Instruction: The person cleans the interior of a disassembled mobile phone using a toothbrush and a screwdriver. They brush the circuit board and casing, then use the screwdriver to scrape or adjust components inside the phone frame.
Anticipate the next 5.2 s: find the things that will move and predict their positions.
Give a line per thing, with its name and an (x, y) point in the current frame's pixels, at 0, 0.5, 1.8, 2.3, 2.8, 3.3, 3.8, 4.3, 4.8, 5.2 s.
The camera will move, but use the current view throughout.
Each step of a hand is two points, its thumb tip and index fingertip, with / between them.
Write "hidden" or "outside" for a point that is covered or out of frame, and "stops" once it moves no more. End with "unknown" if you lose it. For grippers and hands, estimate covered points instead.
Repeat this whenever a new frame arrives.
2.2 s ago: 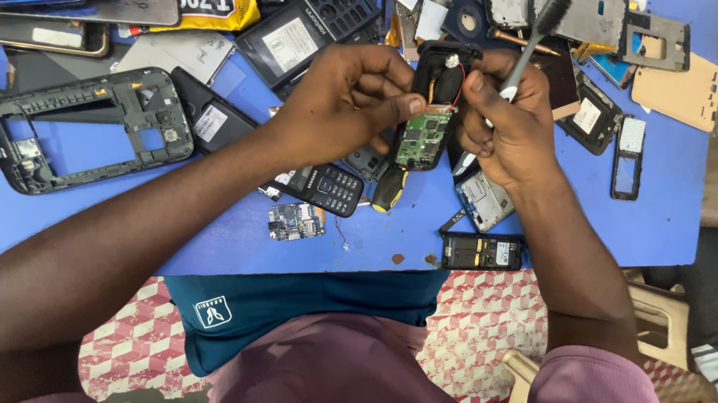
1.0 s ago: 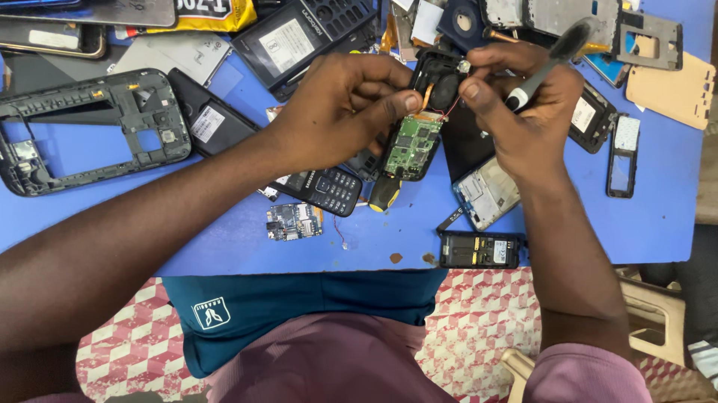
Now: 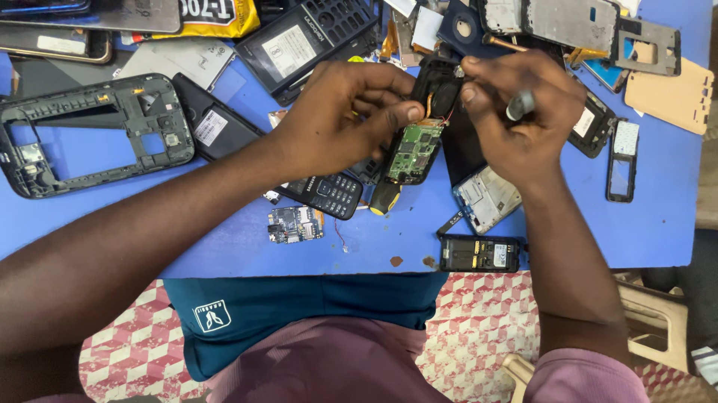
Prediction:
opened black phone with green circuit board: (424, 121) (421, 117) (422, 118) (418, 106) (421, 106) (426, 116) (427, 129) (428, 123) (426, 132) (425, 129)
grey and white toothbrush: (519, 106) (539, 95) (544, 98) (542, 91) (540, 107) (551, 91) (559, 87) (556, 89) (561, 99) (547, 127)
left hand: (412, 113)/(416, 107) (416, 102)/(416, 97) (419, 104)/(406, 111) (413, 89)/(405, 97) (413, 89)/(411, 96) (422, 105)/(412, 106) (428, 127)/(409, 125) stops
right hand: (468, 85)/(476, 66) (477, 88)/(480, 64) (482, 81)/(492, 72) (473, 84)/(488, 71) (467, 88)/(490, 74) (476, 84)/(497, 70) (478, 85)/(509, 71) (481, 84)/(493, 71) (477, 92)/(494, 88) (469, 87)/(481, 87)

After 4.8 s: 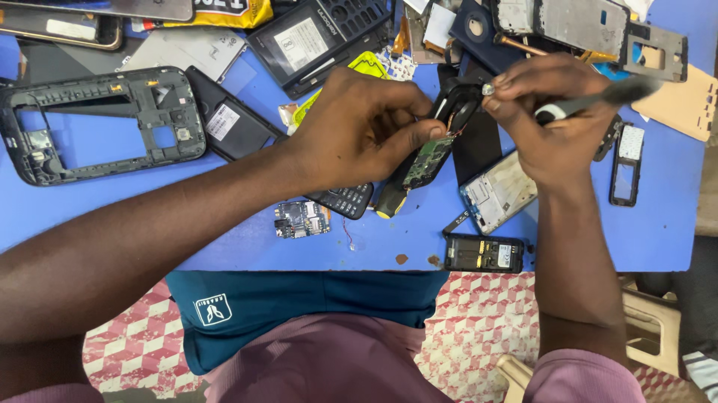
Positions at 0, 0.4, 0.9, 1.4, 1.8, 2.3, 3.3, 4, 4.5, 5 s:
opened black phone with green circuit board: (439, 134) (437, 132) (440, 134) (452, 137) (456, 127) (447, 129) (442, 125) (442, 128) (440, 122) (437, 117)
grey and white toothbrush: (572, 106) (559, 134) (566, 96) (548, 79) (560, 87) (550, 84) (532, 106) (523, 104) (526, 102) (519, 96)
left hand: (441, 135)/(422, 131) (438, 130)/(421, 130) (440, 133)/(423, 127) (446, 147)/(434, 130) (443, 128)/(434, 118) (435, 119)/(434, 117) (435, 116)/(437, 108) (434, 111)/(437, 108) (436, 104)/(437, 100) (429, 88)/(439, 85)
right hand: (489, 97)/(506, 93) (482, 91)/(494, 92) (489, 93)/(515, 74) (494, 100)/(494, 82) (497, 90)/(498, 68) (490, 91)/(488, 68) (461, 114)/(482, 60) (461, 116)/(472, 70) (467, 112)/(483, 61) (461, 105)/(477, 62)

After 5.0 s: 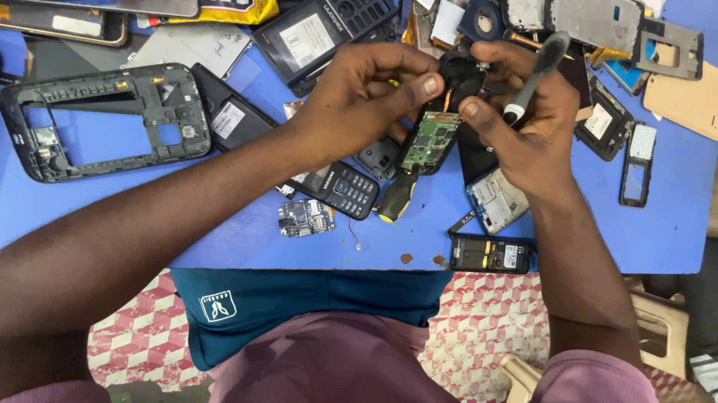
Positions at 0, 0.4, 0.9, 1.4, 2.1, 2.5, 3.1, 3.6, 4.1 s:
opened black phone with green circuit board: (442, 115) (438, 123) (438, 121) (441, 120) (439, 121) (435, 117) (436, 108) (435, 83) hidden
grey and white toothbrush: (526, 94) (517, 101) (504, 92) (507, 90) (515, 89) (500, 105) (495, 116) (544, 123) (509, 140)
left hand: (435, 86)/(444, 83) (431, 87)/(441, 78) (429, 88)/(436, 79) (430, 109)/(439, 74) (437, 104)/(430, 78) (435, 100)/(429, 77) (435, 87)/(429, 61) (435, 55)/(420, 28) unknown
right hand: (467, 103)/(483, 59) (459, 112)/(472, 65) (460, 112)/(467, 65) (463, 108)/(469, 65) (466, 107)/(487, 56) (447, 116)/(475, 79) (452, 109)/(465, 85) (479, 107)/(499, 70) (465, 122)/(472, 111)

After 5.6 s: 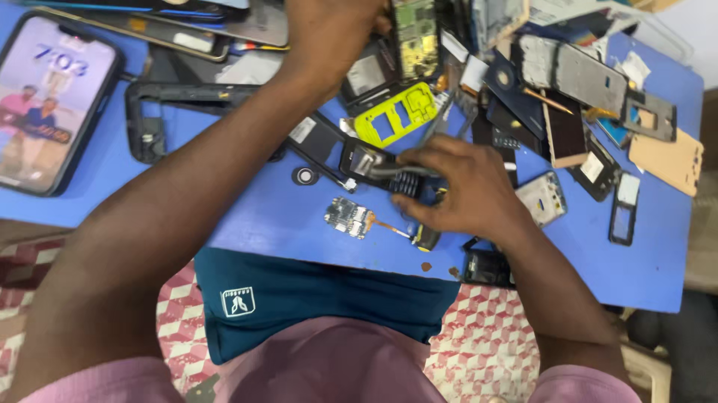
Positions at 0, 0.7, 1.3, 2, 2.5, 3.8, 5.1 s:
opened black phone with green circuit board: (416, 20) (411, 25) (430, 36) (450, 82) (455, 88) (454, 75) (459, 85)
grey and white toothbrush: (409, 171) (465, 126) (563, 75) (531, 76) (528, 80) (533, 90) (516, 106)
grey phone back housing: (435, 125) (446, 119) (499, 85) (481, 76) (473, 75) (489, 63) (457, 78)
left hand: outside outside (406, 2)/(409, 3) (444, 68)/(432, 37) (447, 76)/(436, 47) (439, 67)/(428, 42) (448, 80)/(424, 52)
right hand: (393, 201)/(402, 160) (467, 139)/(457, 114) (531, 90)/(528, 63) (499, 76)/(502, 51) (489, 79)/(500, 58) (469, 101)/(514, 49) (440, 118)/(492, 56)

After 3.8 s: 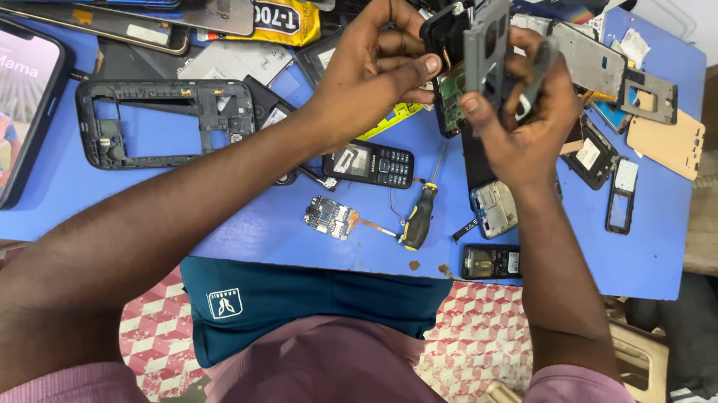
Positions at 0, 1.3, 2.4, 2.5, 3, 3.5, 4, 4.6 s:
opened black phone with green circuit board: (450, 71) (456, 81) (454, 43) (460, 40) (454, 47) (455, 63) (456, 68) (443, 67)
grey and white toothbrush: (533, 87) (515, 104) (529, 89) (532, 88) (524, 91) (527, 90) (540, 88) (533, 92)
grey phone back housing: (487, 58) (453, 74) (452, 40) (457, 38) (452, 45) (453, 61) (454, 66) (441, 65)
left hand: (434, 63)/(423, 36) (444, 76)/(419, 47) (420, 36)/outside (426, 42)/outside (424, 49)/(414, 10) (410, 31)/(420, 37) (400, 38)/(408, 42) (408, 34)/(412, 37)
right hand: (466, 98)/(514, 43) (436, 116)/(491, 50) (487, 89)/(483, 91) (487, 86)/(487, 92) (488, 88)/(479, 85) (496, 78)/(488, 71) (499, 75)/(500, 75) (493, 85)/(491, 76)

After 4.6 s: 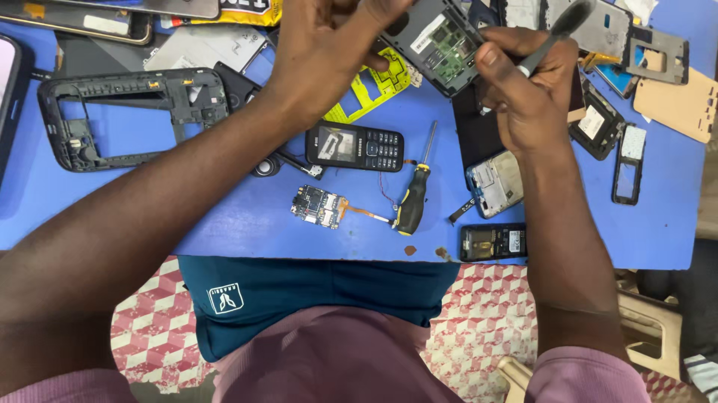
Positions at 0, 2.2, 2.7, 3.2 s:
opened black phone with green circuit board: (433, 36) hidden (441, 47) (439, 52)
grey phone back housing: (431, 34) hidden (439, 46) (436, 51)
right hand: (490, 54)/(488, 44) (490, 38)/(515, 31) (485, 54)/(513, 59) (468, 59)/(488, 59)

